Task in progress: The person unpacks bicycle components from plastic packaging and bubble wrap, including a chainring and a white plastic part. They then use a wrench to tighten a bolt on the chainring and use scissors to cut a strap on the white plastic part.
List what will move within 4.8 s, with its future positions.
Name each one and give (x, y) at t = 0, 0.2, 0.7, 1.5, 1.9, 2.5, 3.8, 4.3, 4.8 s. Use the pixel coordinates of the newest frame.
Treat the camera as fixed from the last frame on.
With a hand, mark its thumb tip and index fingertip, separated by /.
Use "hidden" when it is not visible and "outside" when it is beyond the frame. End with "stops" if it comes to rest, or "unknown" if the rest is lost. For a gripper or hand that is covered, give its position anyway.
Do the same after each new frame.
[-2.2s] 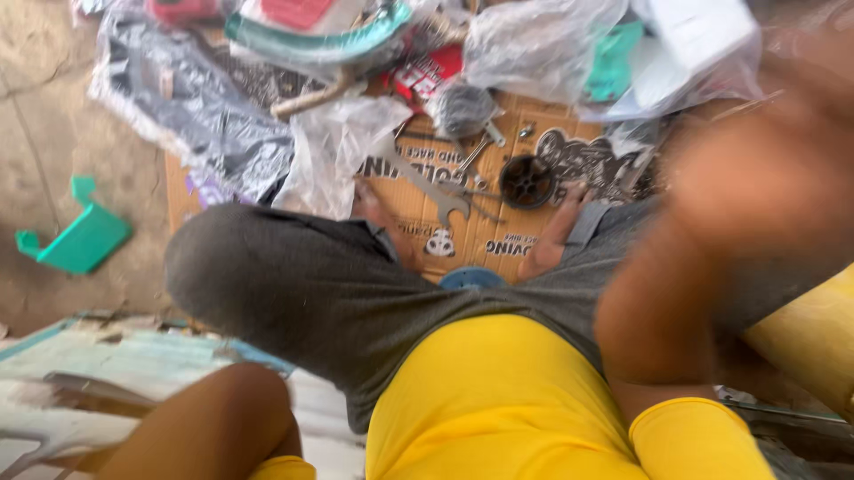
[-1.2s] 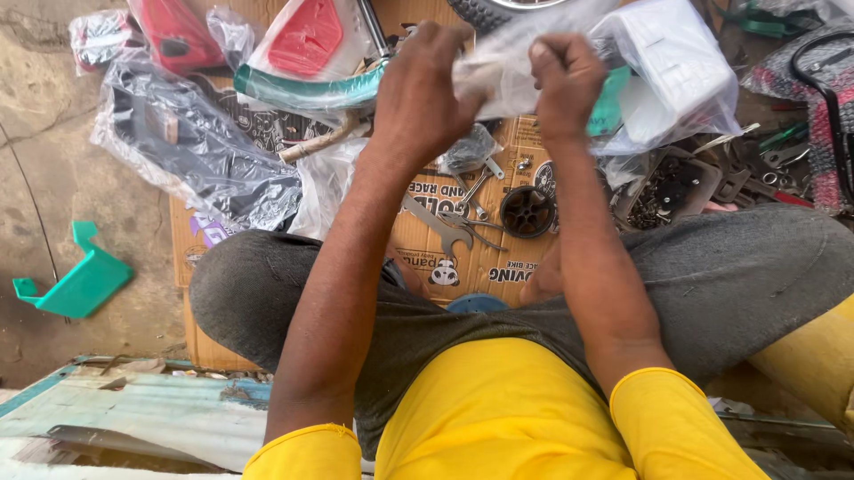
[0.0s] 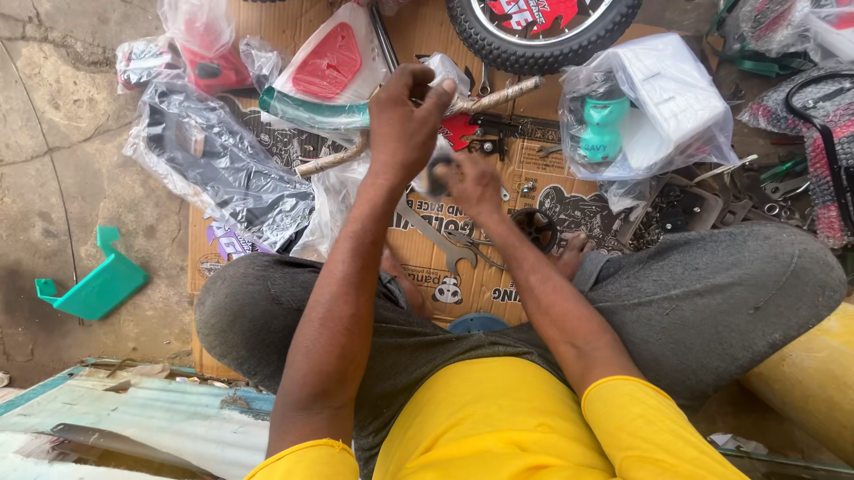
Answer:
black metal basket bracket: (486, 144) (486, 144) (475, 134) (497, 94) (524, 158) (510, 157) (480, 148) (511, 126) (509, 118)
left hand: (448, 82)/(432, 78) (463, 90)/(444, 83) (458, 123)/(443, 108) (494, 102)/(488, 91) (517, 102)/(523, 120) (482, 125)/(492, 140) (445, 100)/(466, 98) (493, 127)/(488, 115) (495, 124)/(492, 112)
right hand: (445, 165)/(461, 137) (495, 146)/(509, 133) (485, 129)/(490, 132) (506, 99)/(517, 80) (522, 114)/(558, 100) (503, 155)/(513, 134) (479, 142)/(467, 135) (508, 117)/(501, 107) (511, 117)/(513, 104)

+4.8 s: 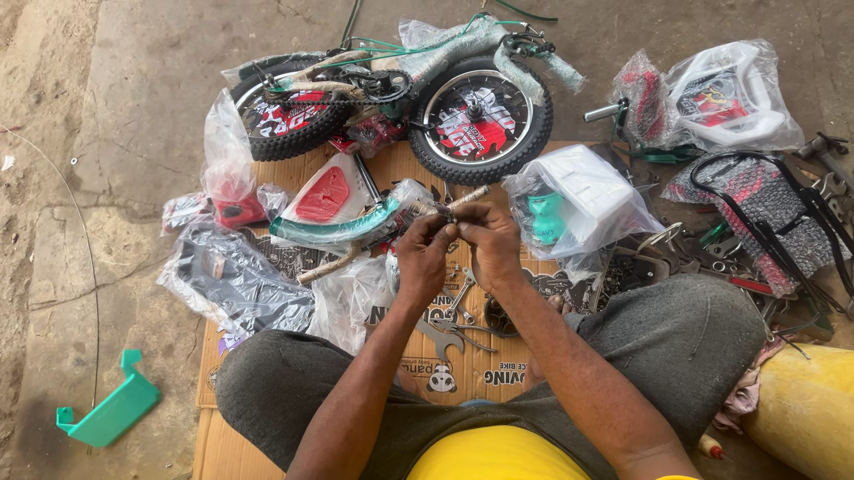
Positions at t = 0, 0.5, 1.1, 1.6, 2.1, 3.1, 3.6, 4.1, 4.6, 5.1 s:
black metal basket bracket: (450, 220) (453, 230) (456, 228) (456, 228) (459, 234) (455, 232) (410, 231) (442, 229) stops
left hand: (452, 227)/(450, 219) (452, 229)/(450, 223) (452, 230)/(454, 220) (452, 230)/(453, 223) (444, 230)/(447, 219) (449, 230)/(443, 214) (401, 217)/(407, 215) (436, 221)/(433, 223) (440, 218)/(433, 222) (442, 217)/(435, 222)
right hand: (464, 221)/(464, 211) (463, 221)/(456, 220) (465, 222)/(459, 222) (465, 221)/(458, 225) (483, 207)/(470, 216) (479, 210)/(449, 222) (462, 236)/(456, 227) (459, 236)/(455, 222) (462, 233)/(460, 217) (472, 236)/(465, 221)

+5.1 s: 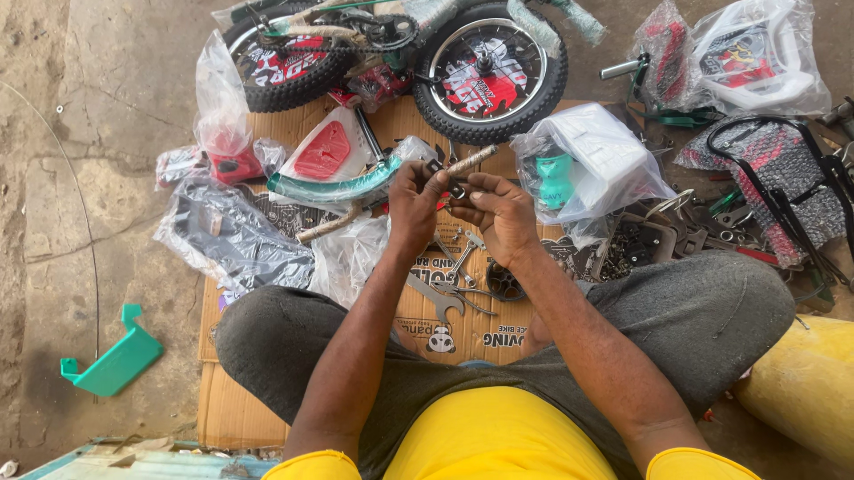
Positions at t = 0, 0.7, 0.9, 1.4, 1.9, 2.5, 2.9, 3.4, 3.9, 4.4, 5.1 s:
black metal basket bracket: (446, 181) (453, 184) (454, 185) (457, 186) (455, 196) (445, 192) (465, 212) (446, 210) (446, 198) (444, 192) (428, 202)
left hand: (447, 174)/(439, 180) (457, 179)/(443, 184) (458, 182)/(445, 185) (456, 180)/(446, 185) (447, 179)/(446, 184) (432, 173)/(441, 182) (460, 197)/(464, 207) (456, 203)/(450, 215) (453, 195)/(445, 206) (452, 187)/(448, 202) (445, 196)/(438, 205)
right hand: (477, 195)/(471, 179) (476, 195)/(474, 183) (475, 200)/(471, 185) (481, 197)/(478, 185) (470, 207)/(470, 190) (473, 201)/(471, 191) (472, 207)/(466, 199) (475, 225)/(473, 216) (487, 226)/(484, 218) (538, 174)/(533, 178) (483, 242)/(484, 238)

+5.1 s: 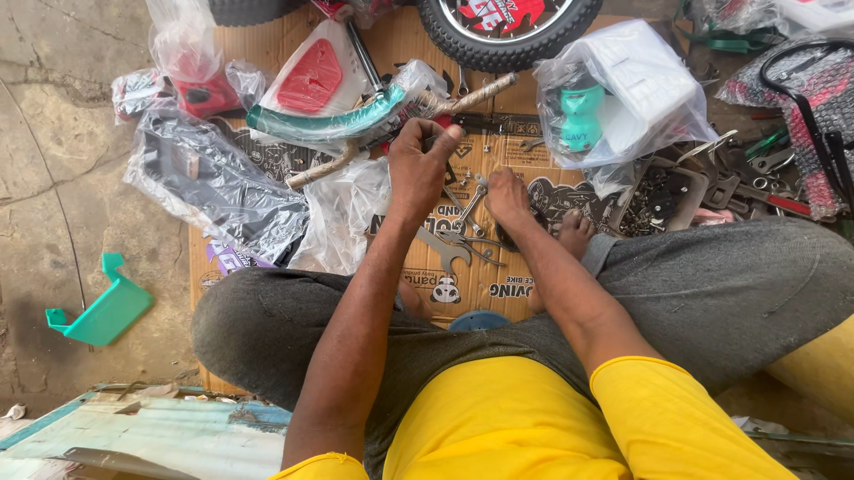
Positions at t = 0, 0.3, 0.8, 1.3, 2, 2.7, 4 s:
black metal basket bracket: (435, 139) (436, 139) (458, 127) (464, 129) (462, 130) (458, 132) (436, 131)
small silver metal plate: (483, 183) (485, 172) (475, 138) hidden hidden hidden hidden
large translucent plastic bag: (621, 96) (621, 96) (621, 96) (621, 96) (621, 96) (621, 96) (496, 175)
white plastic basket: (643, 83) (643, 83) (643, 83) (643, 83) (643, 83) (643, 83) (495, 158)
teal water bottle in wrap: (579, 119) (579, 119) (579, 119) (579, 119) (579, 119) (579, 119) (488, 207)
left hand: (455, 132)/(446, 142) (455, 139)/(448, 134) (462, 118)/(461, 120) (469, 133)/(464, 137) (470, 132)/(462, 135) (474, 124)/(463, 137) (453, 122)/(441, 135)
right hand: (491, 183)/(491, 179) (486, 169)/(487, 172) (475, 135)/(469, 127) (477, 131)/(474, 122) (476, 124)/(473, 117) (515, 108)/(520, 92) (532, 125)/(539, 114)

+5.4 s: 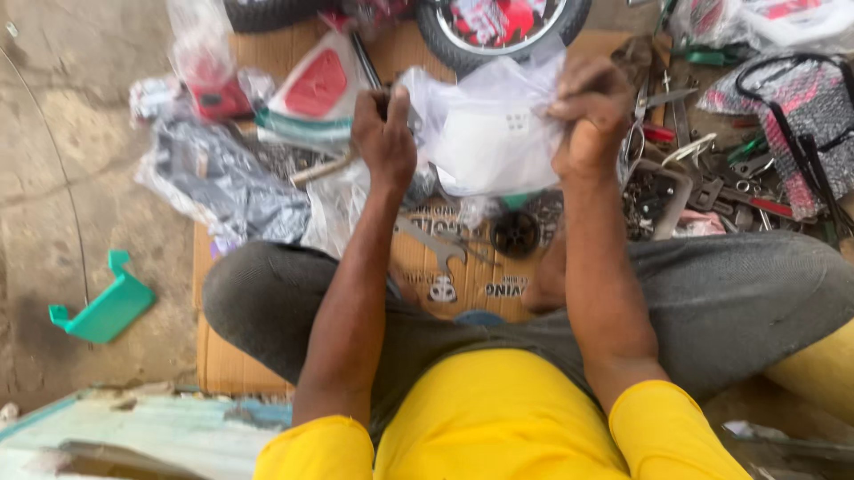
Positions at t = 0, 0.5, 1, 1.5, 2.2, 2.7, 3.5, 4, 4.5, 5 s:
black metal basket bracket: (384, 104) (374, 103) (410, 120) (439, 138) (435, 155) (438, 158) (425, 158) (433, 158) (416, 161) (411, 140)
large translucent plastic bag: (483, 127) (618, 76) (711, 63) (707, 24) stops
white plastic basket: (491, 147) (572, 117) (610, 120) (603, 118) (385, 121) (389, 118) (376, 141) (405, 118) (412, 119) (415, 70)
teal water bottle in wrap: (510, 201) (527, 178) stops
left hand: (396, 90)/(395, 106) (385, 86)/(387, 102) (432, 109)/(419, 124) (461, 135)/(446, 137) (444, 112)/(447, 111) (434, 110)/(443, 111) (411, 134)/(413, 131) (423, 127)/(428, 119) (399, 118)/(410, 135) (373, 89)/(393, 89)
right hand: (571, 111)/(587, 98) (731, 80)/(765, 67) (658, 130)/(674, 125) (596, 151)/(603, 141) (451, 126)/(453, 117) (455, 131)/(455, 115) (431, 153)/(424, 126) (428, 145)/(435, 120) (420, 155)/(413, 131) (420, 150)/(417, 127)

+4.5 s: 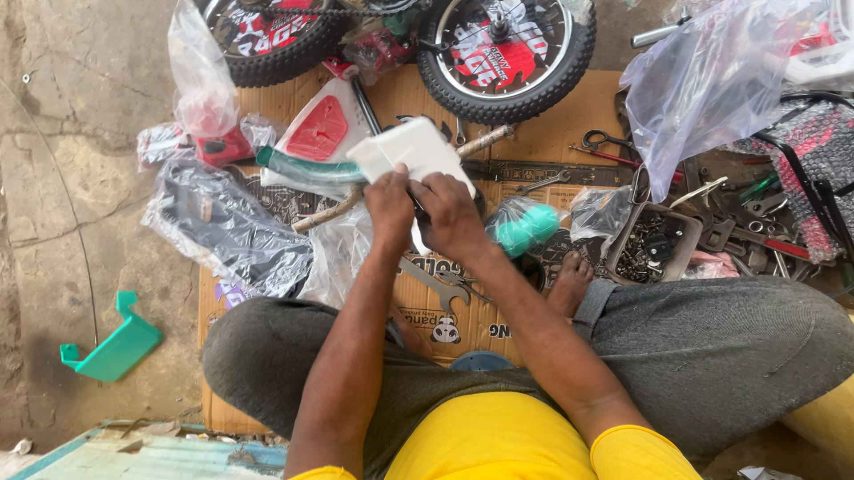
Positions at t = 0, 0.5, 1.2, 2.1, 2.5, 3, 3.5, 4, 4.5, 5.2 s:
black metal basket bracket: (418, 208) (411, 191) (422, 183) (462, 159) (454, 173) (447, 176) (452, 175) (449, 179) (431, 156) (431, 158)
white plastic basket: (414, 167) (415, 123) (418, 122) (443, 170) (447, 166) (441, 166) (450, 158) (428, 161) (430, 152) (434, 159)
teal water bottle in wrap: (524, 228) (524, 228) (524, 228) (524, 228) (524, 228) (524, 228) (524, 228) (524, 228) (524, 228) (550, 195)
left hand: (401, 164)/(412, 179) (374, 141)/(394, 139) (393, 136)/(412, 142) (414, 141)/(434, 155) (418, 145)/(438, 163) (413, 145)/(434, 161) (428, 149)/(445, 172) (435, 162)/(439, 169) (414, 155)/(416, 150) (417, 158)/(418, 149)
right hand: (421, 205)/(413, 183) (420, 204)/(416, 184) (429, 198)/(431, 194) (475, 166)/(480, 155) (469, 165)/(472, 158) (462, 168)/(467, 165) (452, 176)/(455, 170) (447, 170)/(452, 170) (473, 199)/(482, 164) (583, 176)/(580, 169)

